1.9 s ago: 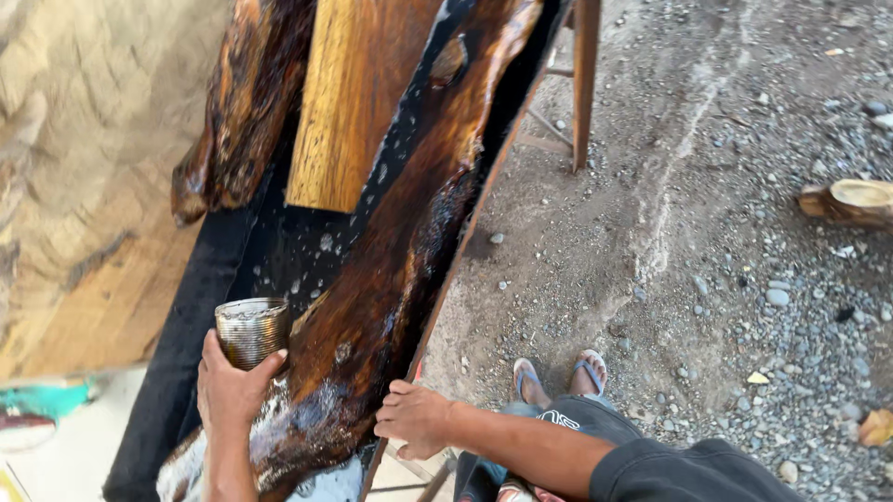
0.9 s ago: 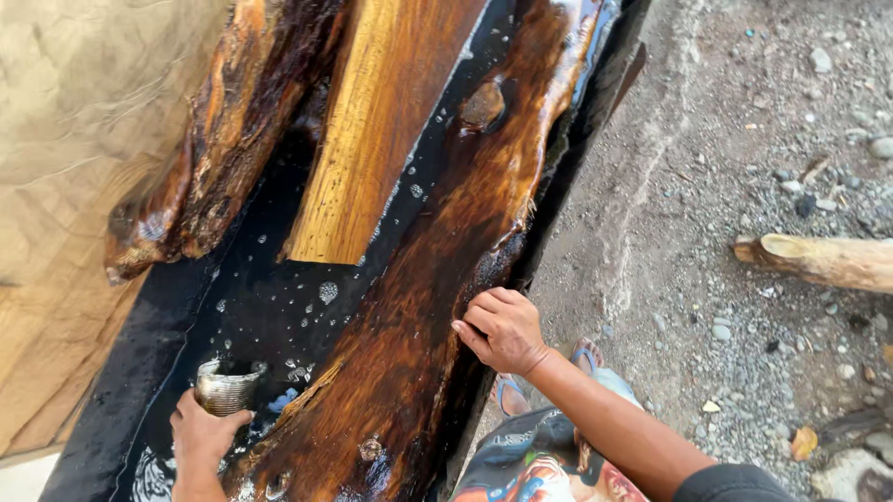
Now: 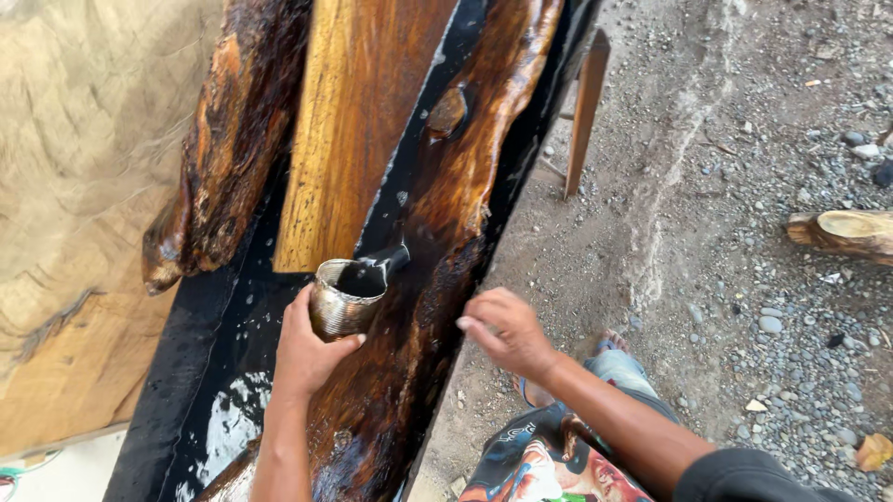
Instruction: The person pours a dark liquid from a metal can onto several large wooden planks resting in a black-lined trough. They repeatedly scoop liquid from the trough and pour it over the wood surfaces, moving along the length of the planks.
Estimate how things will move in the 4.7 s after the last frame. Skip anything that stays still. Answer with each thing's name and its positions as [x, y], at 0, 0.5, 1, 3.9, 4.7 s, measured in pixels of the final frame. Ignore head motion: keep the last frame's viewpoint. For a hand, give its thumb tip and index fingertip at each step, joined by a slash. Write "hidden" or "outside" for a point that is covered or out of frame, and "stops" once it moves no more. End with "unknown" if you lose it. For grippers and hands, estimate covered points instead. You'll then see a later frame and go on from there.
ribbed metal can: [346, 298] [414, 206] [465, 102] [522, 59] outside
left hand: [360, 339]/[310, 284] [426, 246]/[373, 185] [480, 144]/[430, 62] [563, 56]/[484, 83] outside
right hand: [456, 320]/[464, 317] [795, 407]/[810, 409] [731, 284]/[725, 301] [855, 48]/[837, 89] outside

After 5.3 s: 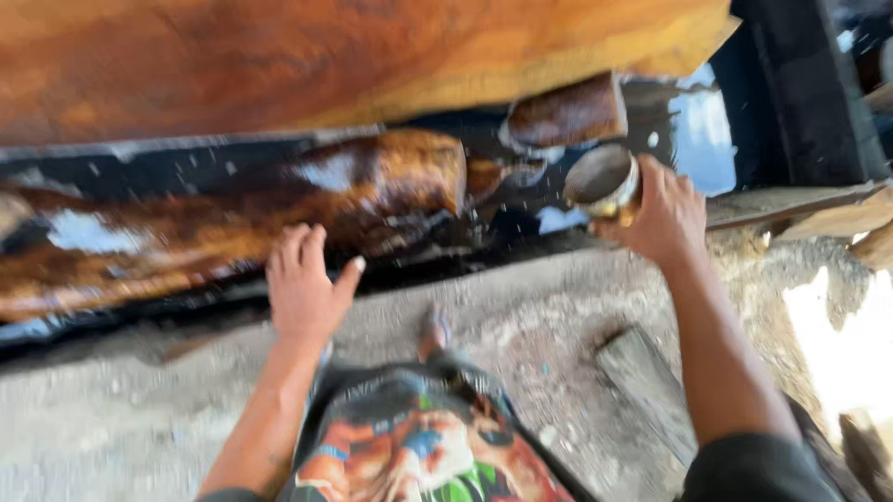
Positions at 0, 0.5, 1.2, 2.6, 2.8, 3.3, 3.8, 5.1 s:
ribbed metal can: [604, 185] [563, 186] [538, 176] [522, 163] [545, 179] [516, 203] [525, 192] [601, 172]
left hand: [361, 259]/[320, 219] [335, 243]/[308, 226] [326, 238]/[301, 221] [328, 235]/[305, 220] [329, 236]/[306, 222] [326, 229]/[303, 217] [323, 230]/[302, 221] [325, 238]/[303, 225]
right hand: [587, 232]/[633, 158] [573, 214]/[563, 150] [549, 220]/[553, 134] [528, 193]/[518, 104] [546, 209]/[543, 133] [539, 232]/[535, 176] [536, 231]/[529, 154] [597, 169]/[611, 136]

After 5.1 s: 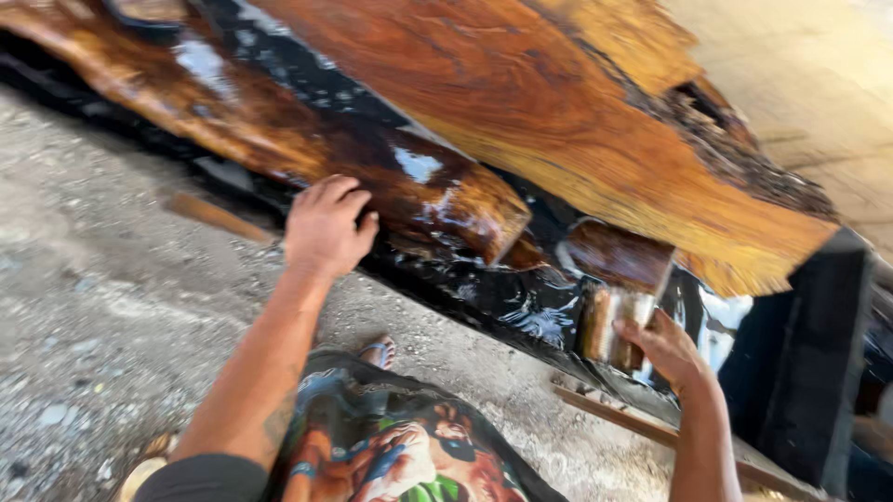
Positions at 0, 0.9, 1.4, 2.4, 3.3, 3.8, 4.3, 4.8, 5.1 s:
ribbed metal can: [617, 326] [582, 315] [566, 314] [563, 314] [642, 298] [600, 321] [550, 304] [604, 296] [656, 192]
right hand: [617, 321]/[641, 305] [578, 349]/[606, 300] [559, 344]/[595, 285] [564, 349]/[586, 299] [680, 307]/[637, 287] [591, 355]/[628, 319] [537, 328]/[559, 287] [604, 292]/[611, 266] [646, 194]/[690, 158]

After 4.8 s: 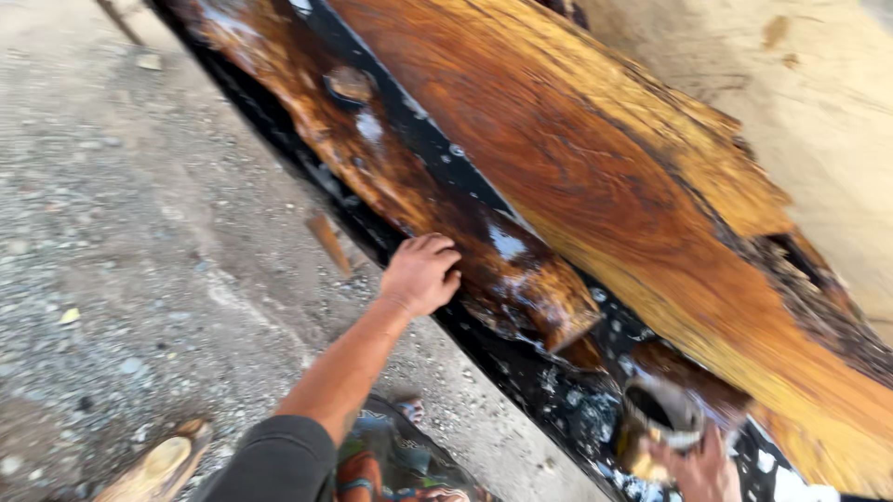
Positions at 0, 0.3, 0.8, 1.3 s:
ribbed metal can: [657, 430] [733, 334] [836, 225] [734, 350]
right hand: [657, 423]/[671, 401] [720, 332]/[776, 311] [835, 205]/outside [718, 336]/[755, 319]

